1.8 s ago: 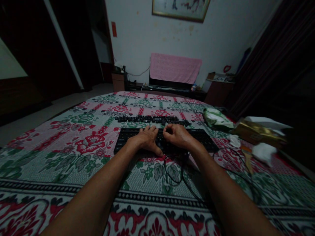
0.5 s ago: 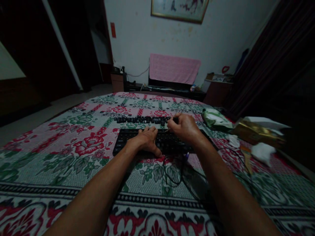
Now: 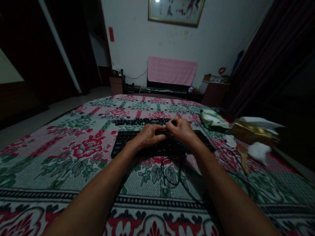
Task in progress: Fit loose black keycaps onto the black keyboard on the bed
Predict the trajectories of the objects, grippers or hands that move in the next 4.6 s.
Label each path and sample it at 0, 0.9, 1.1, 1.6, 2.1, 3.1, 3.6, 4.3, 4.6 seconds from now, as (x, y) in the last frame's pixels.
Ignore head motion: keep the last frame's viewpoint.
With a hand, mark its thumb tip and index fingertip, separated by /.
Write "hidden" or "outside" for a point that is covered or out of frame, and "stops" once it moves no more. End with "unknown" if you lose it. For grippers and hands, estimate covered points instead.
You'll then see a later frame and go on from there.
wire keycap puller: (170, 124) (171, 126) (170, 123) (161, 117) (159, 126) (163, 120) (162, 121) (175, 118) (176, 124)
black keycap: (165, 132) (164, 132) (163, 131) (160, 127) (160, 131) (164, 126) stops
left hand: (164, 137)/(166, 130) (162, 134)/(162, 136) (158, 133)/(158, 133) (159, 130)/(159, 120) (158, 132)/(160, 124) (151, 133)/(154, 129) (151, 133)/(155, 129) (150, 134)/(154, 129) (149, 136)/(152, 131)
right hand: (167, 123)/(166, 128) (170, 123)/(168, 126) (171, 121)/(169, 123) (162, 129)/(161, 125) (161, 133)/(159, 129) (166, 127)/(165, 123) (166, 127)/(164, 124) (173, 116)/(171, 116) (176, 115)/(174, 121)

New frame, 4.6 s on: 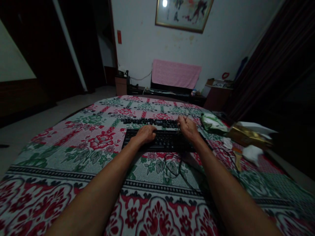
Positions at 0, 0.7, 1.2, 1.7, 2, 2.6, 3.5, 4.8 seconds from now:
wire keycap puller: (180, 125) (167, 130) (164, 132) (163, 132) (163, 132) (163, 131) (165, 126) (163, 128)
left hand: (154, 134)/(157, 130) (154, 135)/(153, 134) (154, 135)/(153, 135) (154, 135)/(153, 135) (154, 135)/(153, 135) (163, 151)/(159, 134) (160, 137)/(164, 134) (158, 133)/(159, 129)
right hand: (180, 117)/(177, 122) (167, 129)/(167, 130) (164, 134)/(163, 135) (163, 134)/(162, 135) (163, 135)/(161, 136) (162, 129)/(162, 131) (164, 123)/(163, 128) (165, 130)/(163, 129)

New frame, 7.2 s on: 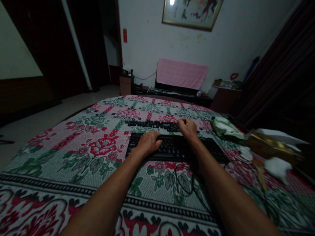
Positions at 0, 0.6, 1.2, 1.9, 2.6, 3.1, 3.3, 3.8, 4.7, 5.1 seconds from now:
wire keycap puller: (180, 124) (171, 134) (169, 139) (167, 138) (168, 138) (168, 137) (168, 137) (167, 136) (173, 132) (174, 132)
left hand: (161, 141)/(161, 137) (164, 159)/(162, 137) (164, 159)/(163, 137) (164, 159)/(162, 137) (164, 159)/(162, 136) (164, 162)/(163, 137) (164, 162)/(162, 137) (163, 161)/(163, 138) (166, 140)/(169, 141) (164, 140)/(163, 142)
right hand: (180, 121)/(177, 123) (172, 136)/(170, 134) (170, 141)/(167, 142) (168, 141)/(165, 142) (167, 138)/(166, 141) (168, 138)/(166, 142) (168, 138)/(167, 141) (166, 138)/(166, 140) (173, 129)/(170, 133) (176, 127)/(173, 131)

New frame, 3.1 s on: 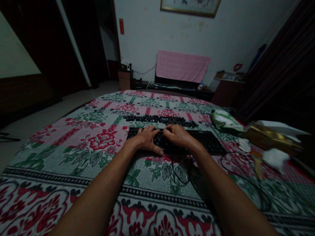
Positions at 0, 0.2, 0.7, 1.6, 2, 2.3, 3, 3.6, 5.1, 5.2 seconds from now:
wire keycap puller: (165, 131) (166, 131) (164, 130) (170, 126) (171, 125) (181, 123) (179, 125) stops
black keycap: hidden hidden hidden (166, 132) (163, 132) (160, 131) (157, 128) (164, 123) stops
left hand: (161, 155)/(161, 131) (162, 155)/(160, 131) (161, 154)/(161, 132) (163, 134)/(166, 134) (161, 134)/(161, 136) (158, 135)/(160, 133) (157, 130)/(157, 130) (163, 125)/(163, 126) stops
right hand: (165, 132)/(164, 136) (165, 131)/(164, 135) (164, 131)/(163, 134) (170, 122)/(167, 127) (173, 121)/(170, 124) (182, 119)/(179, 122) (180, 122)/(176, 124) stops

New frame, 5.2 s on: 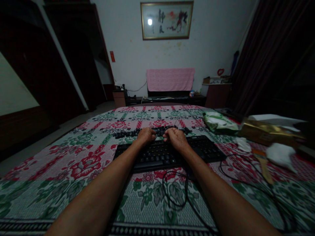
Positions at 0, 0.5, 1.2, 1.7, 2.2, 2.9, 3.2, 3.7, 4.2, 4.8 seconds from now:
wire keycap puller: (167, 134) (167, 134) (167, 134) (168, 133) (162, 134) (149, 145) (146, 147) (146, 145) (147, 143) (147, 141)
left hand: (154, 137)/(156, 137) (153, 137)/(153, 137) (154, 136)/(153, 136) (144, 135)/(144, 136) (143, 143)/(143, 143) (143, 143)/(143, 144) (143, 143)/(143, 145) (144, 151)/(147, 148) (144, 158)/(150, 148) (145, 170)/(149, 145)
right hand: (168, 130)/(165, 134) (168, 130)/(165, 134) (168, 130)/(165, 134) (169, 129)/(165, 135) (160, 136)/(162, 133) (150, 148)/(149, 149) (148, 149)/(146, 150) (149, 148)/(145, 149) (147, 146)/(147, 147) (144, 144)/(146, 148)

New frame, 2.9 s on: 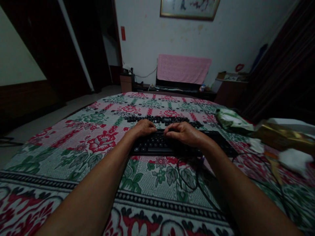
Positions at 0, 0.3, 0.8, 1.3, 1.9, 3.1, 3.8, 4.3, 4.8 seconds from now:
black keyboard: (179, 143) (179, 143) (179, 143) (179, 143) (182, 143) (185, 143) stops
wire keycap puller: (166, 132) (163, 133) (163, 131) (164, 129) (164, 128) (169, 128) (179, 125) (176, 122) (173, 122)
black keycap: hidden hidden hidden hidden hidden hidden (175, 132) (172, 130) (167, 128)
left hand: (156, 130)/(155, 131) (156, 130)/(155, 132) (158, 137)/(161, 135) (158, 143)/(163, 135) (159, 155)/(162, 132) (167, 158)/(165, 131) (167, 157)/(164, 132) (171, 136)/(174, 131) (166, 132)/(166, 134)
right hand: (167, 135)/(165, 136) (165, 136)/(162, 137) (166, 134)/(161, 135) (164, 133)/(162, 134) (162, 130)/(162, 134) (168, 128)/(167, 130) (177, 120)/(176, 124) (176, 118)/(175, 123) (172, 119)/(173, 122)

